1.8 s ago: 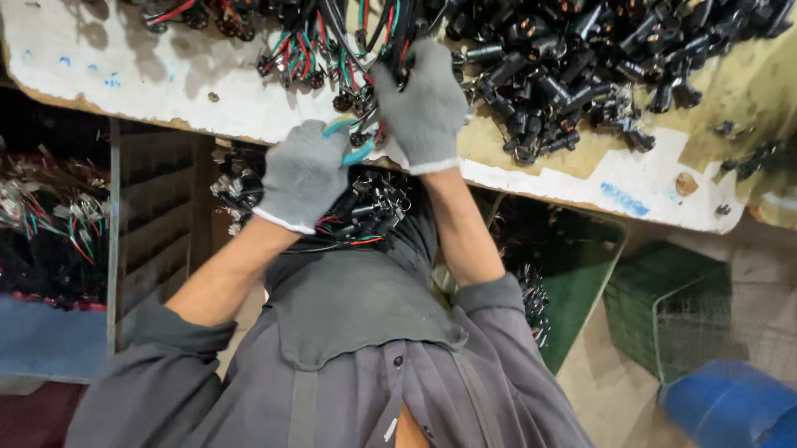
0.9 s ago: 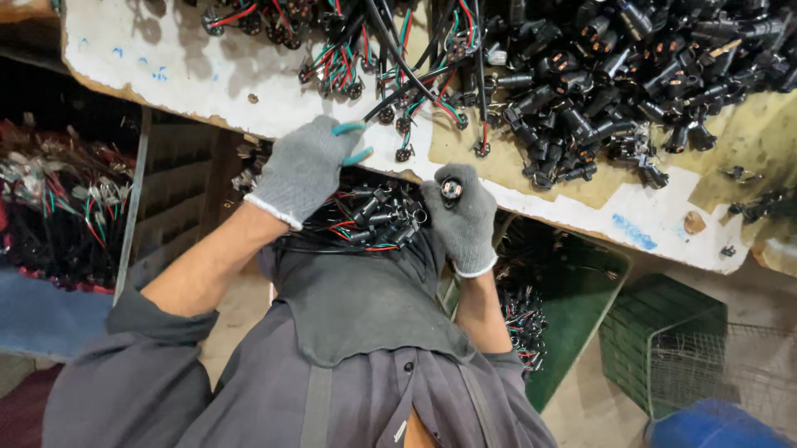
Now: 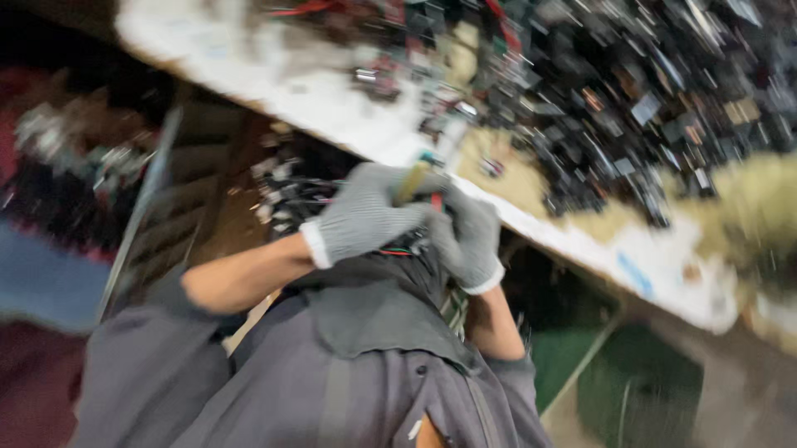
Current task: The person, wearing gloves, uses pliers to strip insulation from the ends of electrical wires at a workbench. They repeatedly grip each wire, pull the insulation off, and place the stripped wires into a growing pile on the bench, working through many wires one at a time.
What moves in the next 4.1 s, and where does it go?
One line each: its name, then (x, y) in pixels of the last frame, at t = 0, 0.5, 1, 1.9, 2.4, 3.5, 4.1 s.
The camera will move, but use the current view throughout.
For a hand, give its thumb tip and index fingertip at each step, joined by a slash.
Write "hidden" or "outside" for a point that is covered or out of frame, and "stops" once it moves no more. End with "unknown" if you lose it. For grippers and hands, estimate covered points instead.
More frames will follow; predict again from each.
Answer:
teal and yellow handled pliers: (410, 184) (372, 161) (419, 162) (427, 59) (372, 129) (411, 179) (420, 204)
black cable with red and green wires: hidden hidden hidden (451, 63) (427, 88) (483, 153) (464, 160)
black key switch barrel: hidden hidden hidden hidden (580, 142) (454, 228) (451, 237)
left hand: (429, 215)/(440, 187) (434, 212)/(433, 203) (428, 198)/(404, 181) (445, 80)/(416, 67) (385, 144)/(384, 132) (441, 222)/(457, 187) (437, 228)/(462, 196)
right hand: (430, 214)/(424, 194) (403, 234)/(412, 212) (383, 269)/(382, 259) (507, 96)/(521, 85) (581, 149)/(581, 123) (415, 247)/(440, 201) (425, 232)/(437, 213)

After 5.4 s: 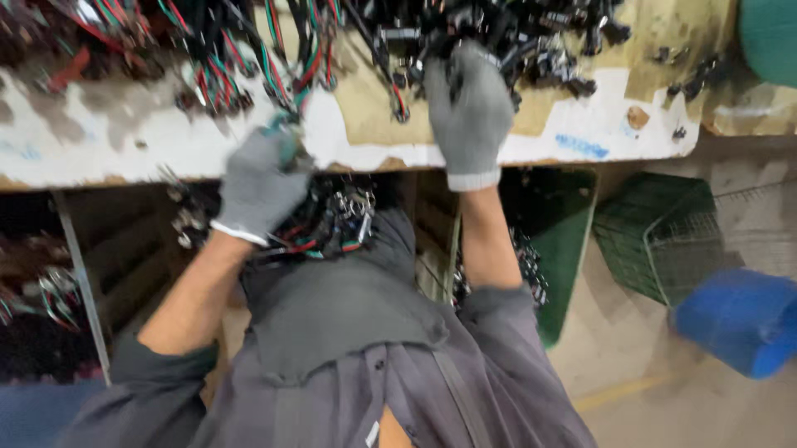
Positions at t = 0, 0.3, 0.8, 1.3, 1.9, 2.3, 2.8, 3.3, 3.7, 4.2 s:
teal and yellow handled pliers: (285, 139) (284, 145) (225, 141) (256, 196) (332, 81) (305, 120) (281, 116) (284, 162) (152, 154) (308, 134)
black cable with red and green wires: (305, 81) (303, 75) (308, 89) (337, 119) (207, 211) hidden hidden hidden hidden hidden
black key switch barrel: (453, 77) (418, 43) (372, 176) (356, 212) hidden hidden hidden hidden hidden hidden
black cable with red and green wires: hidden hidden hidden hidden hidden (297, 52) (291, 53) (303, 116) (308, 122) (183, 205)
black key switch barrel: hidden hidden hidden hidden hidden hidden (470, 94) (358, 201) (350, 205) hidden
left hand: (316, 158)/(302, 142) (276, 152)/(282, 134) (296, 174)/(299, 149) (309, 225)/(314, 207) (370, 96)/(332, 104) (327, 135)/(303, 129) (316, 128)/(289, 130) (328, 194)/(314, 177) (268, 222)/(259, 194) (325, 145)/(321, 137)
right hand: (431, 61)/(456, 49) (399, 45)/(429, 42) (330, 183)/(359, 162) (318, 235)/(337, 205) (325, 275)/(326, 253) (425, 99)/(448, 82) (411, 129)/(420, 107) (338, 247)/(343, 173) (312, 232)/(327, 196) (324, 277)/(327, 248)

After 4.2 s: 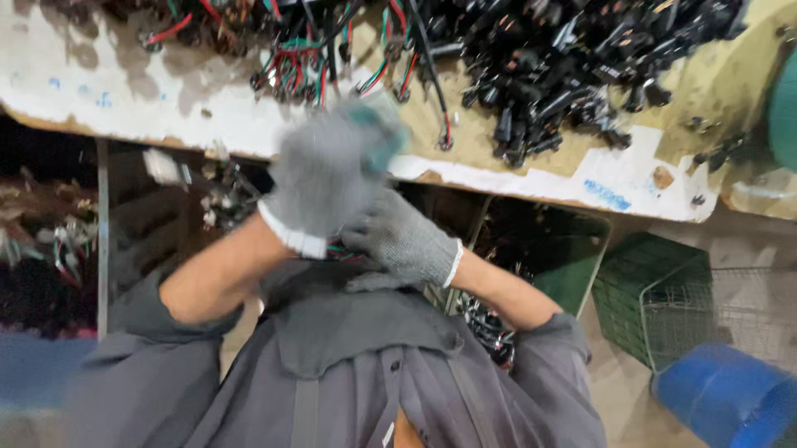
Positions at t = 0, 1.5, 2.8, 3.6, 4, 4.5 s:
teal and yellow handled pliers: (374, 137) (314, 141) (354, 116) (368, 127) (349, 104) (368, 174)
black cable with red and green wires: hidden hidden (337, 60) (355, 65) (362, 58) (394, 117)
black key switch barrel: hidden hidden hidden (456, 161) (424, 179) (405, 205)
left hand: (387, 150)/(385, 141) (365, 187)/(378, 149) (370, 145)/(354, 130) (355, 139)/(364, 121) (373, 127)/(380, 81) (389, 197)/(404, 150)
right hand: (351, 275)/(360, 247) (397, 198)/(401, 174) (463, 123)/(487, 96) (433, 139)/(459, 130) (391, 176)/(417, 161) (369, 233)/(382, 174)

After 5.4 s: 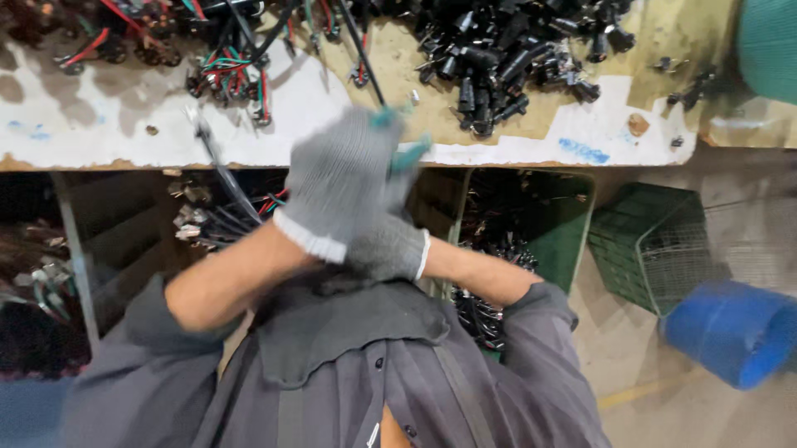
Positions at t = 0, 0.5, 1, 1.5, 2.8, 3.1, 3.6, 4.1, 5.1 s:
teal and yellow handled pliers: (396, 139) (279, 125) (291, 118) (314, 163) (302, 115) (317, 112) (313, 152) (305, 179) (413, 385)
black cable with red and green wires: (364, 62) (318, 61) (318, 49) (328, 109) hidden hidden hidden hidden hidden
black key switch barrel: hidden (478, 66) (473, 95) (373, 198) hidden hidden hidden hidden hidden
black cable with red and green wires: hidden hidden hidden hidden (336, 54) (337, 52) (359, 86) (332, 111) (259, 216)
black key switch barrel: hidden hidden hidden hidden (439, 75) (419, 119) (372, 188) (372, 206) hidden
left hand: (416, 169)/(387, 156) (306, 140)/(290, 129) (305, 135)/(307, 108) (354, 186)/(354, 146) (315, 138)/(309, 124) (316, 140)/(322, 115) (353, 180)/(356, 147) (348, 209)/(339, 199) (404, 334)/(403, 302)
right hand: (325, 277)/(325, 252) (442, 106)/(467, 95) (489, 102)/(472, 78) (347, 237)/(343, 166) (417, 79)/(443, 62) (387, 97)/(408, 90) (347, 232)/(346, 164) (348, 249)/(355, 193) (323, 276)/(323, 246)

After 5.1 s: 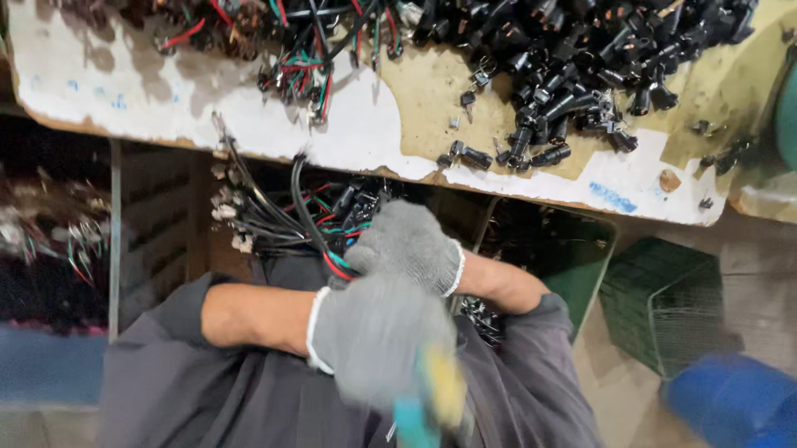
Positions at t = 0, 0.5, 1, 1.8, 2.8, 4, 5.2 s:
teal and yellow handled pliers: (430, 398) (374, 72) (374, 105) (360, 139) (185, 153) (388, 107) (329, 138)
black cable with red and green wires: hidden hidden (368, 45) (386, 96) (370, 130) hidden hidden
black key switch barrel: (473, 157) (487, 156) (503, 159) (434, 193) (388, 219) hidden hidden
black cable with red and green wires: hidden hidden hidden hidden (360, 12) (440, 60) (402, 90)
left hand: (426, 347)/(431, 315) (372, 78)/(379, 66) (382, 122)/(367, 115) (395, 177)/(392, 169) (316, 182)/(313, 188) (406, 125)/(378, 113) (323, 151)/(338, 139)
right hand: (352, 278)/(356, 249) (466, 160)/(486, 146) (474, 164)/(502, 146) (392, 220)/(417, 173) (355, 232)/(373, 215) (383, 284)/(371, 258) (440, 173)/(460, 171)

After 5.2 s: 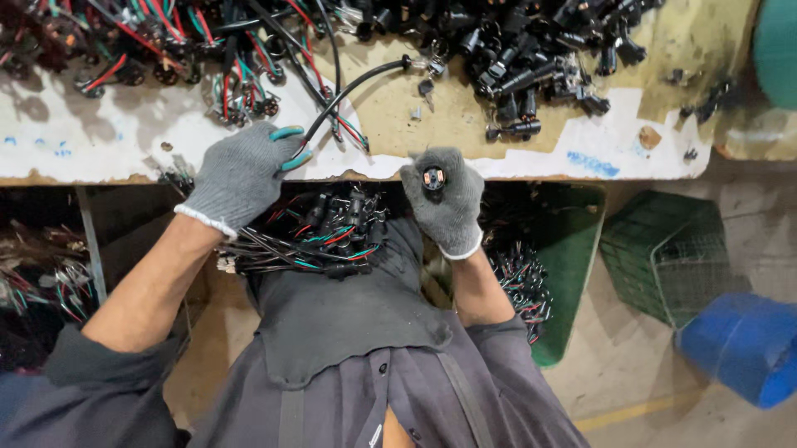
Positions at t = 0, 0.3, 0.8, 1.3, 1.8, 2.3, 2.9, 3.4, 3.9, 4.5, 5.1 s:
teal and yellow handled pliers: (290, 147) (252, 142) (330, 201) (171, 229) (368, 121) (236, 157) (302, 130) (237, 123) (310, 172) (356, 169) (302, 119)
black cable with red and green wires: (349, 90) (331, 87) (349, 136) (320, 140) hidden hidden hidden hidden hidden hidden hidden
black key switch barrel: (433, 179) (394, 197) (381, 216) hidden hidden hidden hidden hidden hidden hidden hidden
black cable with red and green wires: hidden hidden hidden hidden hidden hidden (295, 86) (284, 77) (313, 114) (186, 230) hidden
black key switch barrel: (519, 129) (519, 129) (519, 129) (519, 129) (519, 129) (520, 132) (480, 170) (394, 196) (365, 206) hidden hidden
left hand: (286, 161)/(299, 146) (302, 172)/(303, 139) (362, 221)/(373, 185) (294, 258)/(296, 221) (386, 131)/(351, 140) (233, 158)/(233, 156) (327, 153)/(304, 139) (298, 148)/(295, 141) (341, 202)/(338, 185) (367, 205)/(387, 174) (313, 126)/(310, 121)
right hand: (405, 167)/(424, 163) (360, 197)/(381, 183) (349, 250)/(352, 190) (330, 259)/(355, 229) (345, 282)/(332, 256) (517, 115)/(534, 123) (447, 150)/(471, 154) (353, 222)/(385, 182) (335, 235)/(330, 182) (332, 287)/(333, 250) (311, 198)/(320, 176)

